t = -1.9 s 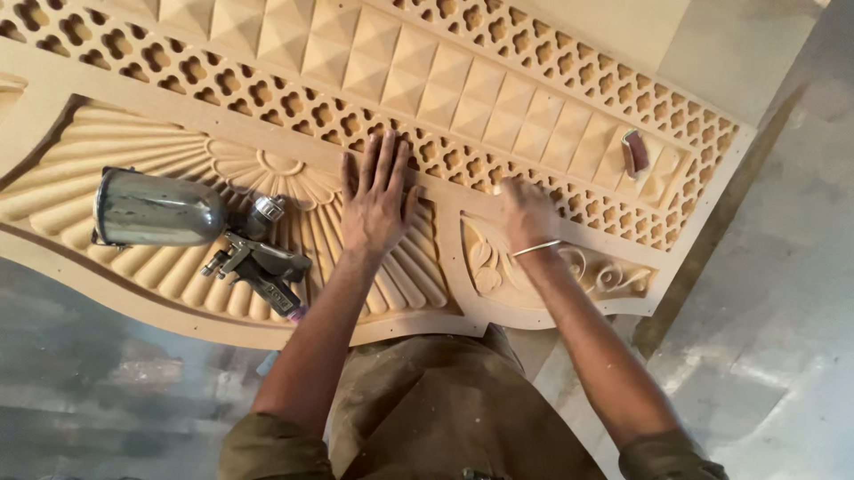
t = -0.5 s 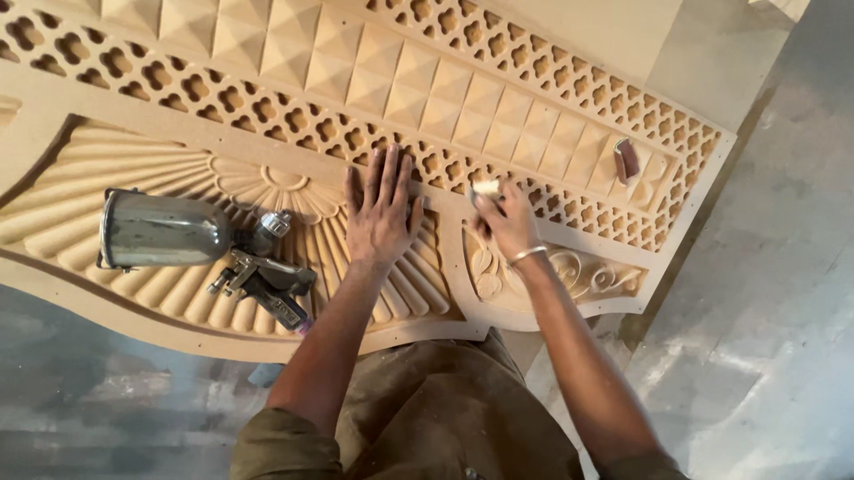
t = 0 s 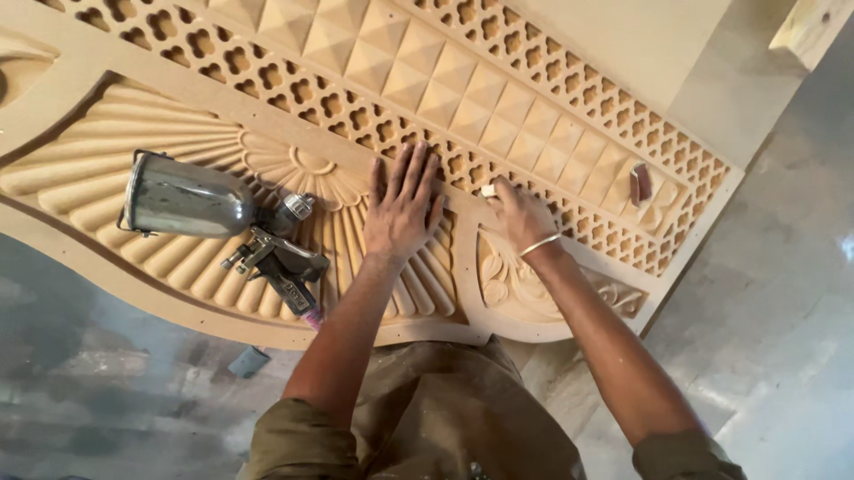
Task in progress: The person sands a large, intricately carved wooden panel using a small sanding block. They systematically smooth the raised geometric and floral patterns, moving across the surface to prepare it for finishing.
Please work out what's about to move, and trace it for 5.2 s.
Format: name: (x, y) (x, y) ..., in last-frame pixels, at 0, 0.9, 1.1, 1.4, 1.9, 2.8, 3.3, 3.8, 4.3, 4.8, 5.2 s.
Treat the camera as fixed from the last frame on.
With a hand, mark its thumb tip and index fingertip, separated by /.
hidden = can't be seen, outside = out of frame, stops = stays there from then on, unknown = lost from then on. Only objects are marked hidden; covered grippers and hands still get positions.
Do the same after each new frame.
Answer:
small white sanding block with dark abrasive face: (490, 192) (453, 149) (447, 153) (403, 118) (402, 103) (342, 93) (245, 29) (247, 38) (303, 62) (277, 20) (267, 27)
left hand: (443, 195)/(434, 152) (406, 171)/(369, 135) (400, 169)/(370, 135) (399, 164)/(362, 132) (361, 167)/(328, 121) (161, 21)/outside (153, 17)/outside (154, 3)/outside (151, 4)/outside (152, 9)/outside (133, 4)/outside
right hand: (483, 201)/(489, 190) (440, 154)/(446, 145) (439, 154)/(449, 145) (401, 110)/(412, 100) (399, 113)/(405, 111) (329, 112)/(337, 107) (262, 49)/(272, 34) (252, 62)/(251, 39) (295, 74)/(304, 67) (287, 22)/(301, 26) (247, 32)/(255, 36)

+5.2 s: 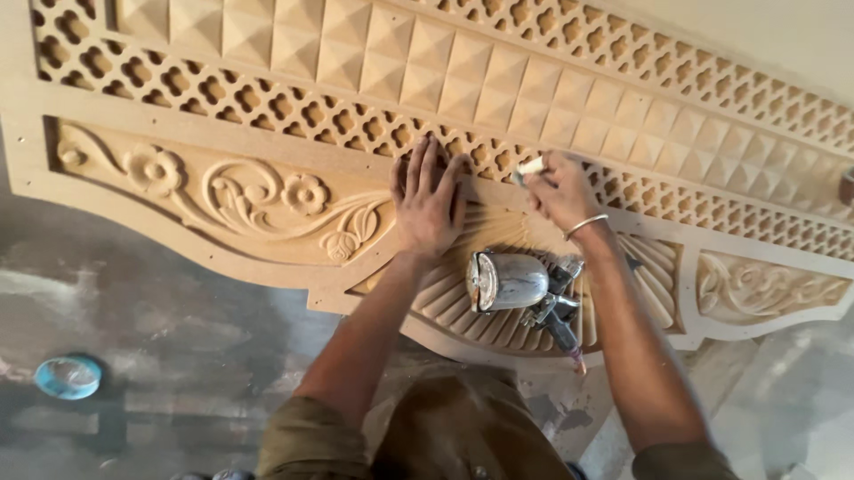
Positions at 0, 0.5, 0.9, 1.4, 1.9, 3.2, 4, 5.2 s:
small white sanding block with dark abrasive face: (530, 169) (487, 153) (483, 156) (423, 137) (397, 138) (253, 100) (264, 93) (311, 71)
left hand: (461, 185)/(455, 148) (379, 153)/(352, 108) (374, 152)/(344, 109) (366, 147)/(336, 102) (304, 158)/(298, 106) (216, 120)/(183, 62) (212, 121)/(177, 62) (174, 97)/(129, 38)
right hand: (515, 176)/(516, 176) (488, 158)/(498, 151) (492, 148)/(501, 140) (404, 142)/(413, 141) (400, 145)/(405, 124) (274, 110)/(271, 106) (284, 97)/(277, 95) (293, 83)/(300, 80)

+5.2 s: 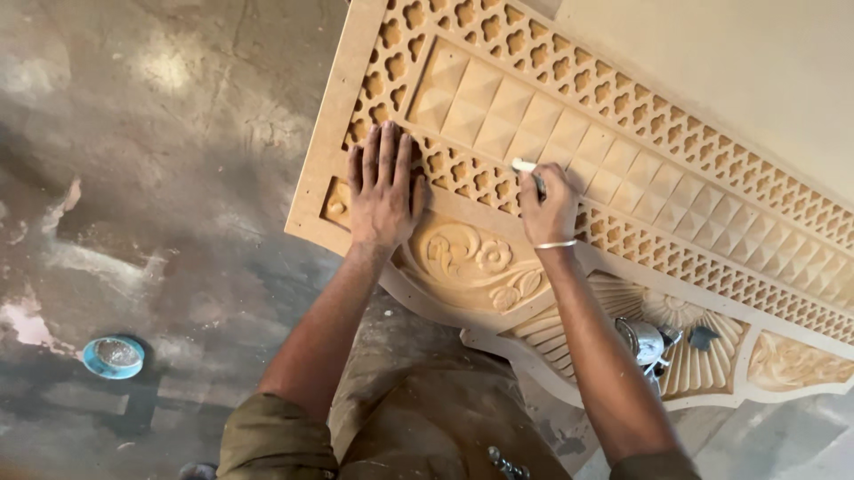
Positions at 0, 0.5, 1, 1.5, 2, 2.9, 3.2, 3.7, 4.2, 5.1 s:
small white sanding block with dark abrasive face: (526, 168) (472, 182) (450, 155) (435, 128) (426, 129) (418, 129) (414, 109) (399, 118) (420, 118) (441, 97)
left hand: (419, 175)/(399, 129) (424, 180)/(409, 132) (409, 180)/(399, 144) (411, 178)/(397, 140) (413, 173)/(396, 137) (405, 179)/(388, 140) (404, 176)/(379, 141) (396, 179)/(369, 132) (398, 179)/(371, 134) (409, 166)/(392, 126)
right hand: (509, 175)/(510, 171) (484, 183)/(489, 181) (459, 170)/(466, 175) (426, 135)/(434, 128) (419, 130)/(433, 126) (402, 141)/(416, 139) (396, 115)/(412, 109) (400, 124)/(409, 116) (419, 132)/(418, 123) (434, 119)/(437, 110)

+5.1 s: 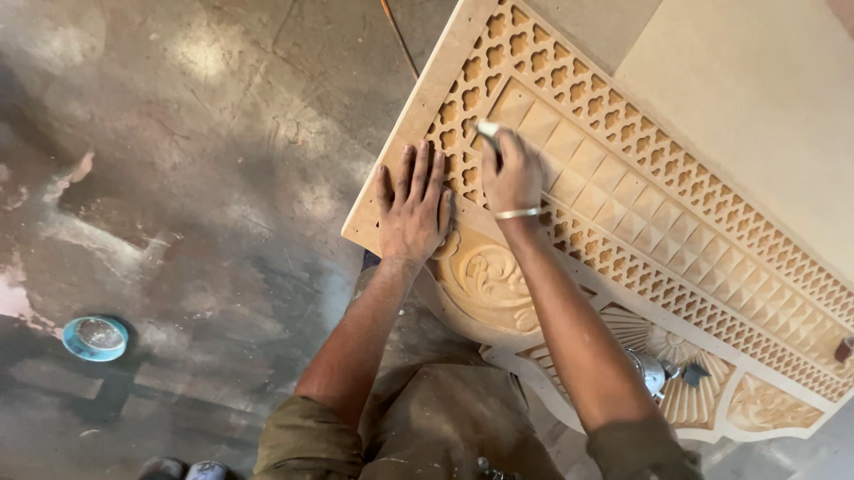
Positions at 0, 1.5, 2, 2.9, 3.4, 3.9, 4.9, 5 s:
small white sanding block with dark abrasive face: (487, 131) (547, 232) (562, 228) (656, 274) (663, 244) (597, 242) (602, 241) (613, 225)
left hand: (447, 192)/(436, 151) (443, 193)/(423, 150) (454, 201)/(439, 158) (590, 275)/(590, 226) (584, 219)/(577, 178) (595, 211)/(578, 168) (590, 205)/(580, 167) (588, 206)/(578, 169)
right hand: (476, 150)/(480, 142) (565, 251)/(548, 236) (575, 246)/(561, 234) (655, 278)/(664, 277) (661, 252)/(665, 244) (624, 228)/(610, 233) (627, 225)/(616, 225) (628, 225)/(616, 224)

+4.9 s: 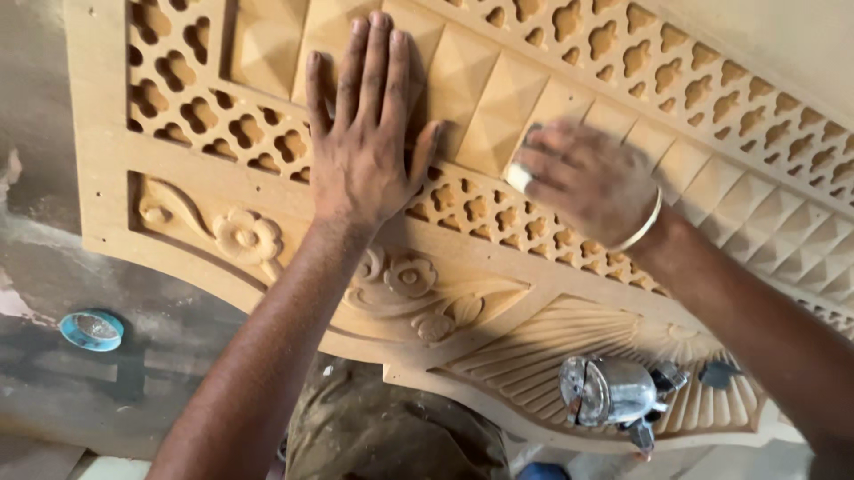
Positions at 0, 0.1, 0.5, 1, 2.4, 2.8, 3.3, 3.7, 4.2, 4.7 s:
small white sanding block with dark abrasive face: (519, 175) (533, 143) (521, 170) (530, 156) (471, 73) (301, 3) outside outside outside (268, 36)
left hand: (436, 107)/(389, 23) (435, 110)/(391, 31) (443, 107)/(391, 24) (444, 112)/(395, 27) (307, 115)/(261, 16) (253, 77)/outside (204, 52)/outside (187, 44)/outside (170, 55)/outside (163, 48)/outside
right hand: (566, 139)/(540, 141) (563, 139)/(536, 140) (563, 135)/(520, 135) (573, 131)/(546, 134) (482, 68)/(485, 55) (326, 18)/(319, 7) outside outside (312, 0)/outside (305, 28)/(267, 29)

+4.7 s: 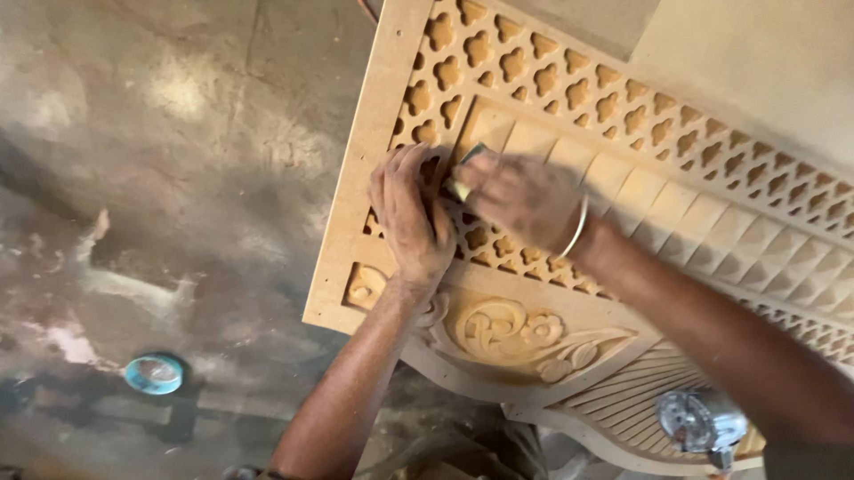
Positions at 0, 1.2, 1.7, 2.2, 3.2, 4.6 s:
small white sanding block with dark abrasive face: (464, 176) (514, 197) (449, 180) (484, 200) (656, 269) (792, 314)
left hand: (421, 199)/(415, 145) (427, 198)/(427, 145) (428, 197)/(429, 145) (437, 198)/(440, 152) (545, 243)/(553, 193) (670, 276)/(661, 229)
right hand: (490, 170)/(465, 172) (496, 205)/(518, 198) (467, 191)/(476, 184) (487, 205)/(497, 208) (633, 264)/(653, 266) (795, 323)/(796, 316)

